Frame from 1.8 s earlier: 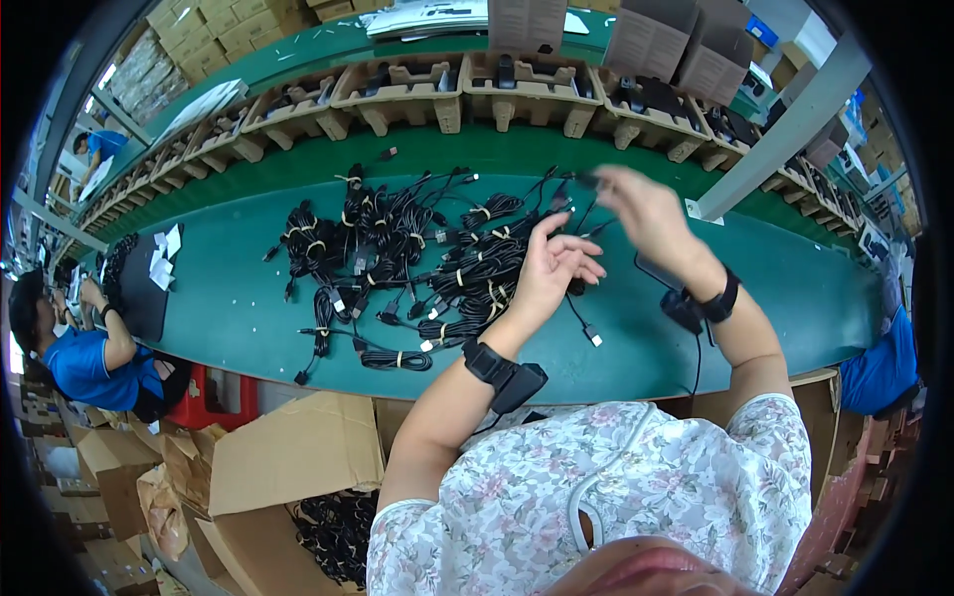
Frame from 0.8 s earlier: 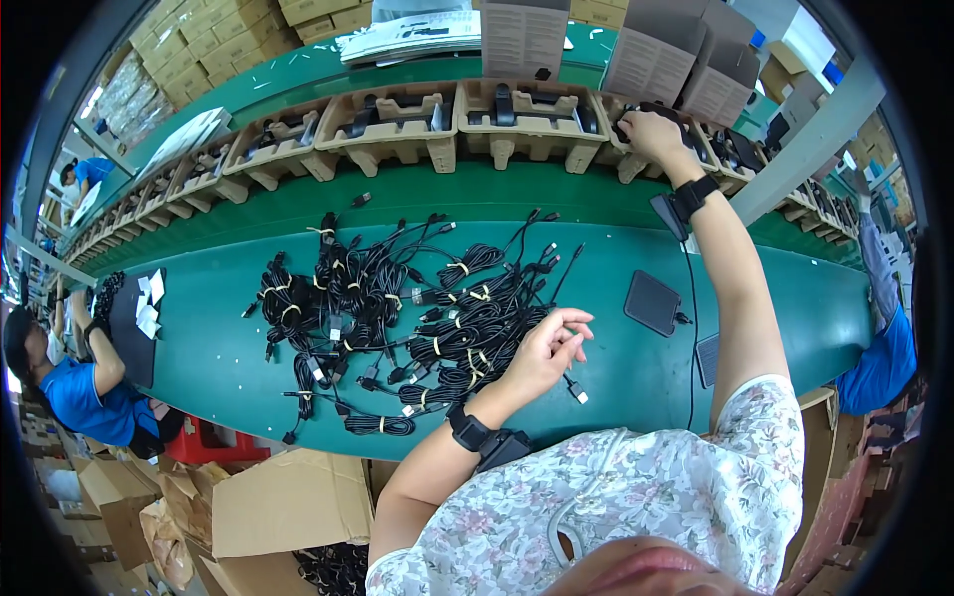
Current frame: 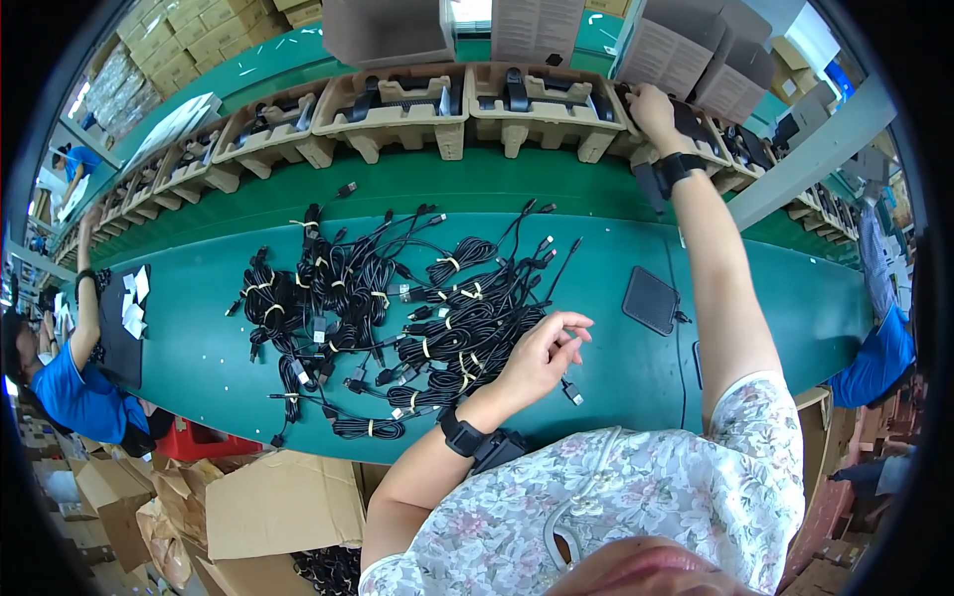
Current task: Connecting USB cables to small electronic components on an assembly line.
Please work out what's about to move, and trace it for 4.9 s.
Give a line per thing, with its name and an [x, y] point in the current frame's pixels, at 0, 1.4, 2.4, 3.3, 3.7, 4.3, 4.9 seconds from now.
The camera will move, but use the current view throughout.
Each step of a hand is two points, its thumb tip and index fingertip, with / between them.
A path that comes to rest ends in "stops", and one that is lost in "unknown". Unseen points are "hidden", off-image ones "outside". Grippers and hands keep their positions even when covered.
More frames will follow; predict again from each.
flat black square pad: [650, 299] [650, 299] [612, 84] [606, 111] stops
coiled black USB cable: [461, 259] [461, 259] [461, 259] [445, 269] [505, 217] [532, 306] [612, 102]
right hand: [624, 99]/[631, 98] [646, 196]/[653, 170] [640, 62]/[644, 59] [460, 263]/[448, 240] [491, 210]/[472, 203] [551, 299]/[537, 276] [611, 79]/[610, 71]

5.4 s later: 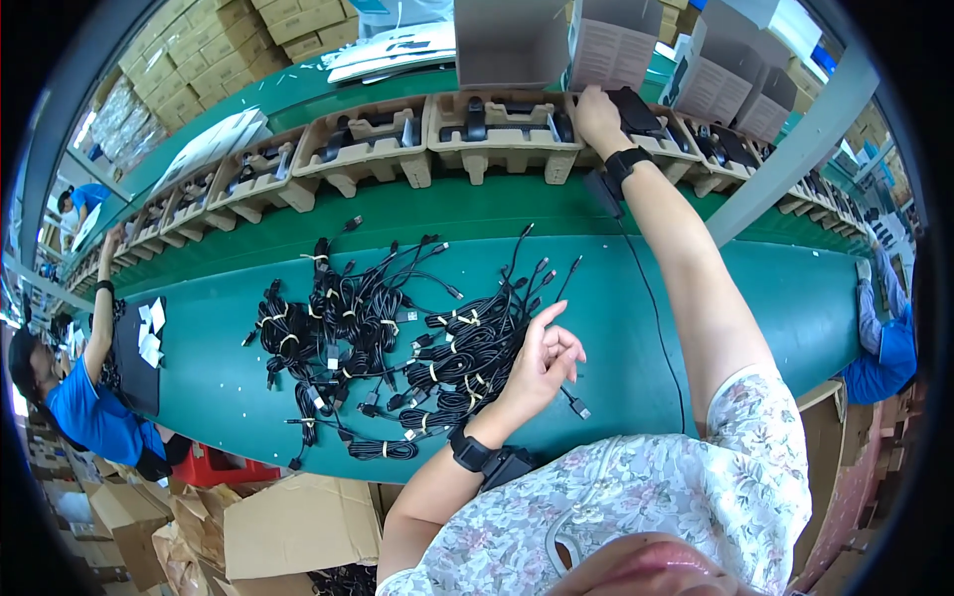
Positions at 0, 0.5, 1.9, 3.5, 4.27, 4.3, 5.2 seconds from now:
flat black square pad: [634, 110] [634, 110] [656, 121] [678, 149] [678, 149] [678, 149] hidden
flat black square pad: [705, 365] [705, 365] [705, 365] [557, 301] [581, 128] [580, 128] [617, 143]
left hand: [576, 351]/[565, 303] [576, 355]/[575, 318] [571, 359]/[581, 338] [570, 344]/[570, 326] [573, 357]/[577, 343] stops
right hand: [579, 100]/[584, 103] [590, 115]/[585, 108] [647, 130]/[663, 120] [585, 282]/[574, 266] [603, 118]/[601, 115] [604, 118]/[603, 115] [599, 67]/[595, 54]

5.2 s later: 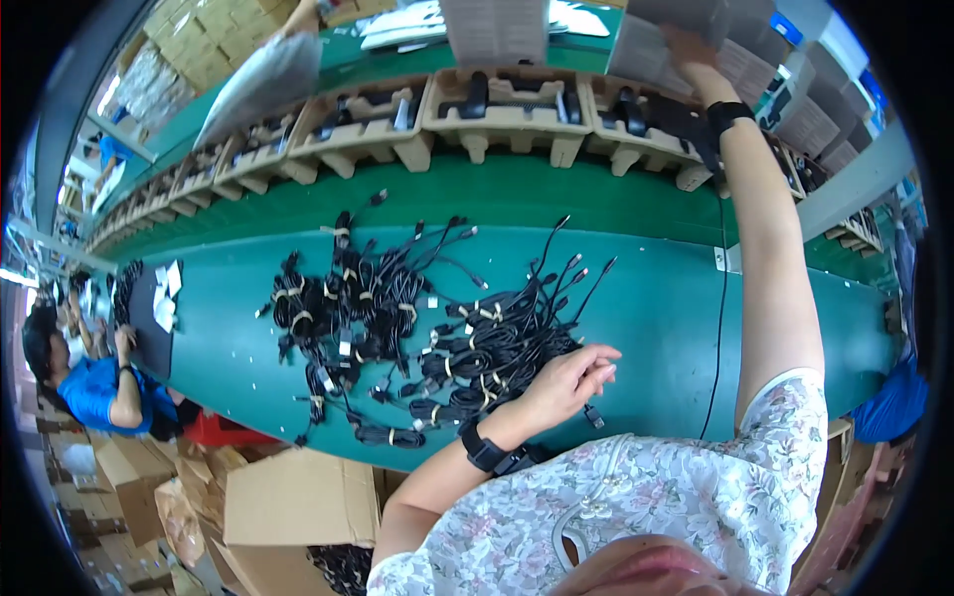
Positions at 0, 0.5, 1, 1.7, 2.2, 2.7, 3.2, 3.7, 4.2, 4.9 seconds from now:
coiled black USB cable: hidden hidden hidden [393, 286] [622, 251] [632, 321] [608, 387] [601, 349] [705, 114] [711, 111]
left hand: [608, 371]/[616, 355] [622, 367]/[625, 354] [624, 361]/[632, 351] [623, 352]/[633, 350] [584, 340]/[580, 284] [597, 342]/[601, 315] [610, 370]/[619, 380] [597, 358]/[615, 363] [590, 347]/[607, 345] [588, 349]/[603, 349]
right hand: [667, 42]/[663, 28] [470, 220]/[453, 210] [379, 254]/[336, 261] [394, 306]/[398, 284] [621, 260]/[606, 241] [631, 345]/[625, 313] [608, 411]/[592, 354] [635, 337]/[640, 313] [707, 91]/[709, 95] [712, 102]/[717, 105]

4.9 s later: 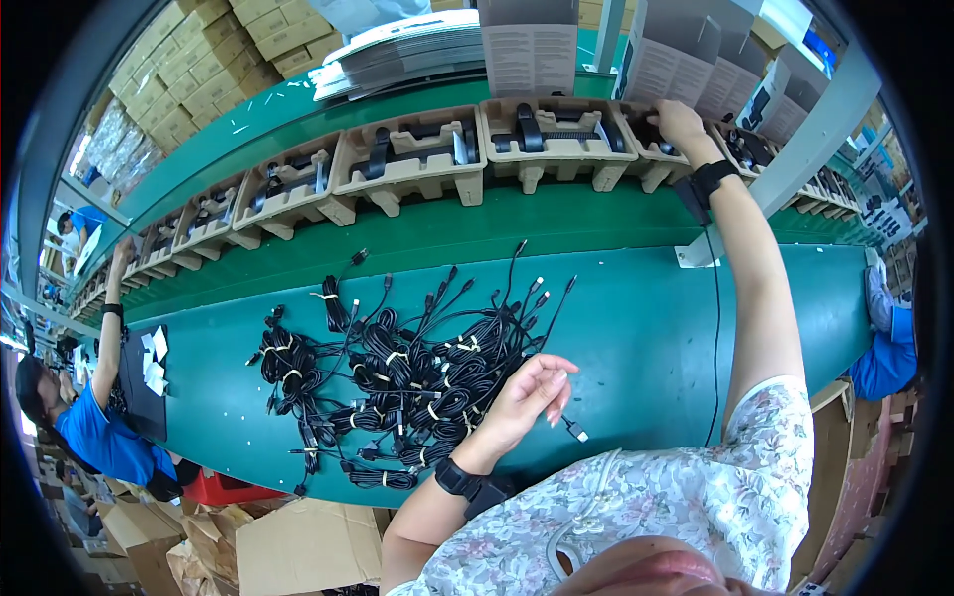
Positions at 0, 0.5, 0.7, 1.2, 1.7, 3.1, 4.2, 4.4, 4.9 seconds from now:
stack of black square pads: hidden hidden hidden hidden hidden [733, 517] [818, 391] [742, 325] [664, 303]
left hand: [560, 374]/[576, 372] [563, 374]/[576, 373] [560, 372]/[573, 371] [575, 378]/[583, 373] [595, 369]/[589, 350] [685, 353]/[686, 346] [773, 385]/[777, 339] [749, 344]/[739, 302] [629, 314]/[623, 278]
right hand: [652, 113]/[658, 115] [630, 113]/[634, 115] [630, 122]/[634, 120] [637, 152]/[645, 135] [825, 425]/[824, 423] [745, 508]/[756, 497] [847, 431]/[856, 388] [797, 347]/[786, 295] [721, 313]/[733, 283]

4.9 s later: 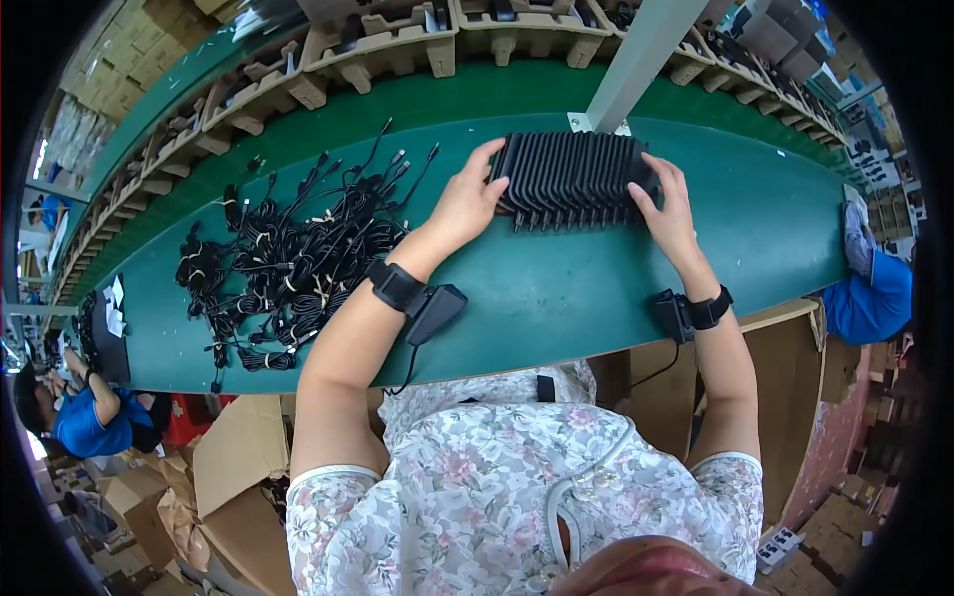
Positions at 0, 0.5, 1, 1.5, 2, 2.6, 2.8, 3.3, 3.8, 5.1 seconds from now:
stack of black square pads: [574, 179] [547, 183] [577, 189] stops
flat black square pad: hidden [426, 158] [448, 200] outside [600, 6] hidden hidden hidden hidden hidden
coiled black USB cable: hidden hidden hidden hidden hidden hidden [268, 222] [419, 96] [466, 140] hidden
left hand: [510, 180]/[501, 143] [406, 163]/[390, 137] [436, 209]/[445, 173] [468, 256]/[471, 217] [466, 252]/[471, 219] [476, 239]/[482, 226] [483, 239]/[490, 230] [407, 177]/[444, 161] [462, 211]/[459, 184] [453, 239]/[461, 212]
right hand: [637, 187]/[652, 155] [580, 160]/[581, 129] [476, 191]/[453, 157] outside [622, 12]/[637, 10] [282, 214]/[260, 217] [294, 216]/[266, 224] [408, 83]/[408, 98] [485, 143]/[472, 118] [600, 8]/[603, 5]

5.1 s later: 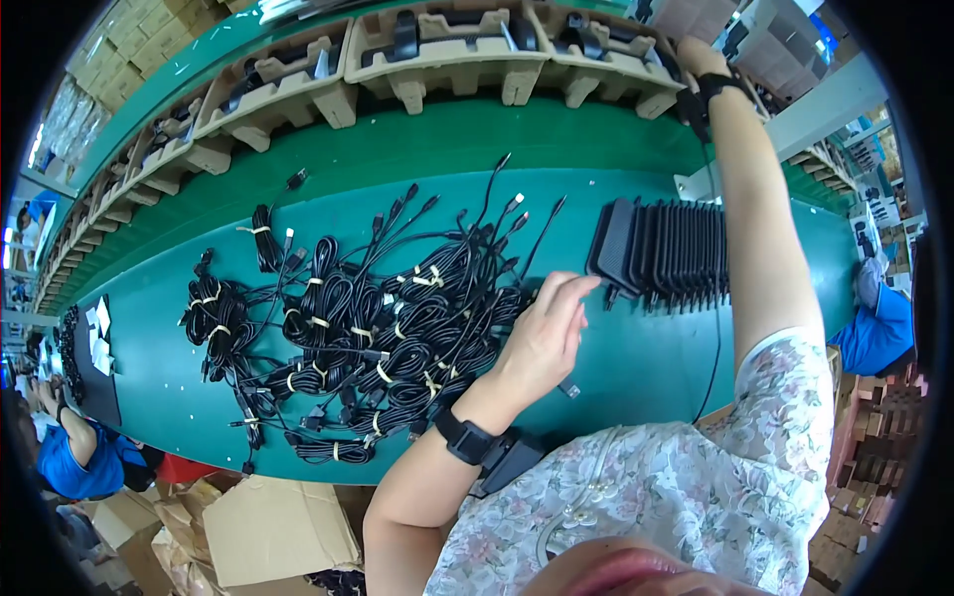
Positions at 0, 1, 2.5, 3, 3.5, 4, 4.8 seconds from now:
flat black square pad: [611, 243] [607, 242] [585, 223] stops
coiled black USB cable: hidden hidden hidden [318, 301] [444, 211] [570, 282] [668, 54]
left hand: [575, 312]/[592, 284] [578, 291]/[581, 264] [603, 294]/[597, 280] [602, 302]/[608, 294] [596, 278]/[580, 230] [571, 274]/[569, 243] [580, 303]/[580, 264]
right hand: [679, 56]/[679, 52] [631, 230]/[629, 215] [628, 41]/[633, 30] [327, 306]/[308, 291] [435, 235]/[424, 201] [592, 295]/[574, 254] [673, 44]/[675, 34]

